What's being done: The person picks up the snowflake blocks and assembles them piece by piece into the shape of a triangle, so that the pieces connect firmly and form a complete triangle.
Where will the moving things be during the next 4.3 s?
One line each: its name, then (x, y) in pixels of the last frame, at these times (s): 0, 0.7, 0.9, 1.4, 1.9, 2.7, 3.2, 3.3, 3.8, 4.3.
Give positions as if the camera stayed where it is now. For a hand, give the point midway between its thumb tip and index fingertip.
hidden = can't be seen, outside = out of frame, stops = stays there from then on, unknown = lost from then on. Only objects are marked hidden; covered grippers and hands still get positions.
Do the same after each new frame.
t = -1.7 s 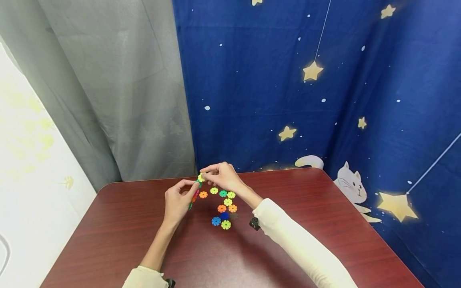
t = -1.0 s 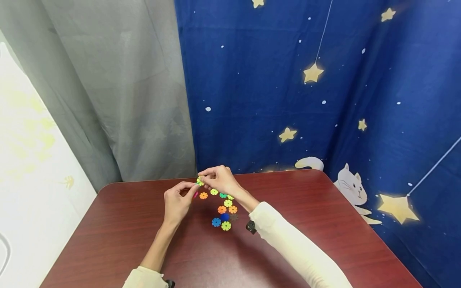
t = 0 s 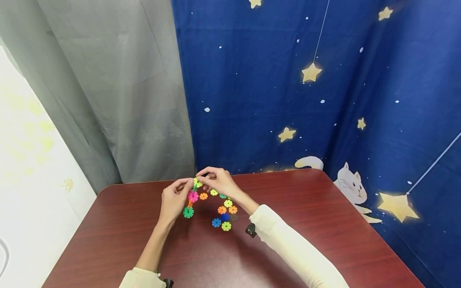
orange snowflake block: (222, 210) (222, 210) (222, 210) (222, 210) (222, 210) (222, 208) (213, 203) (211, 203) (205, 192) (205, 176)
right hand: (193, 178) (194, 179) (197, 180) (205, 193) (212, 204) (217, 209) (207, 202) (205, 203) (200, 190) (201, 174)

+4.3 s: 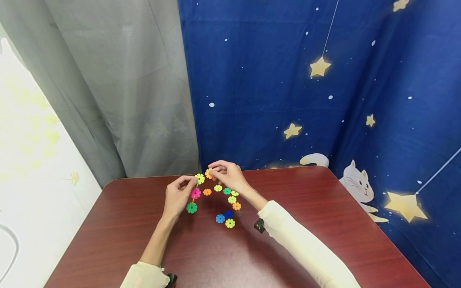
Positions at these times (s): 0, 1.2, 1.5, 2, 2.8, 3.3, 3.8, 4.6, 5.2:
multicolored snowflake block chain: (196, 194) (196, 195) (194, 195) (193, 195) (193, 192) (194, 191) (201, 181) (202, 175) (197, 170)
yellow snowflake block: (200, 179) (201, 180) (199, 180) (199, 181) (197, 178) (197, 176) (203, 166) (203, 160) (197, 155)
orange snowflake block: (209, 174) (203, 172) (201, 170) (200, 172) (198, 168) (199, 167) (205, 158) (205, 152) (197, 146)
right hand: (205, 170) (197, 170) (197, 169) (196, 172) (198, 170) (196, 176) (202, 166) (203, 159) (201, 163)

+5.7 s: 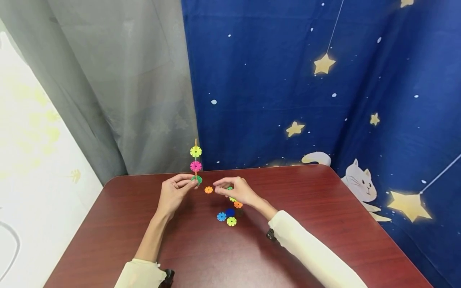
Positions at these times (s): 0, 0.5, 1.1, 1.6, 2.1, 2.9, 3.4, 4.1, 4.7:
light blue snowflake block: (222, 217) (222, 217) (222, 216) (217, 193) (212, 182) (208, 181) (207, 181) (206, 181) (204, 180)
right hand: (210, 189) (216, 213) (218, 217) (212, 193) (208, 180) (204, 180) (203, 179) stops

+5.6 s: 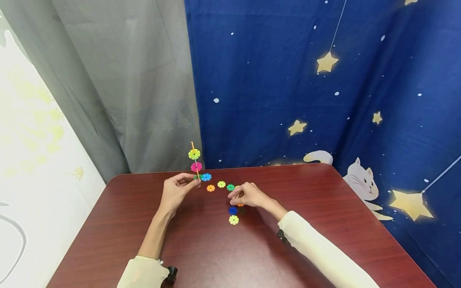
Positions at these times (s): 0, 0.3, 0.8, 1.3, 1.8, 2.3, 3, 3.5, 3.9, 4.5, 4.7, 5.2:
orange snowflake block: (192, 146) (193, 146) (195, 146) (195, 146) (195, 146) (198, 145) (199, 145) (196, 143) (197, 145) (201, 147) stops
dark blue snowflake block: (233, 210) (233, 210) (233, 210) (233, 210) (233, 200) (227, 179) (218, 176) stops
right hand: (225, 201) (229, 209) (229, 211) (229, 210) (229, 201) (223, 180) (215, 177) stops

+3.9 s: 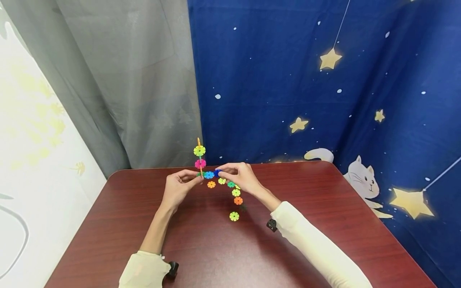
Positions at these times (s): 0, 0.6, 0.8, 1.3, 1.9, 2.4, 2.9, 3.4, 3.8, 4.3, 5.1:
right hand: (214, 172) (214, 175) (213, 175) (215, 174) (214, 175) (211, 175) (211, 174) (211, 174) (215, 176) (234, 195) (235, 200)

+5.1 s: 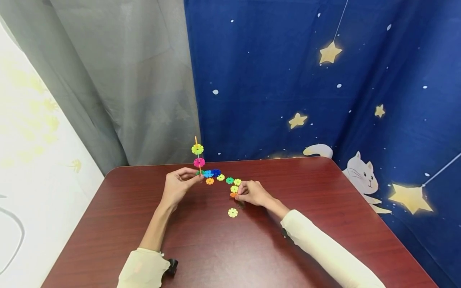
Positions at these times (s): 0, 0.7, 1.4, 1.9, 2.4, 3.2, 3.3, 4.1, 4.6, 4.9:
orange snowflake block: (196, 140) (196, 140) (192, 140) (192, 140) (194, 143) (191, 147) (189, 147) (192, 141) stops
orange snowflake block: (235, 195) (230, 172) (222, 172) stops
right hand: (233, 197) (225, 173) (218, 171) (219, 170) (218, 173) (217, 174) (217, 173) (217, 171) (217, 171) (221, 169)

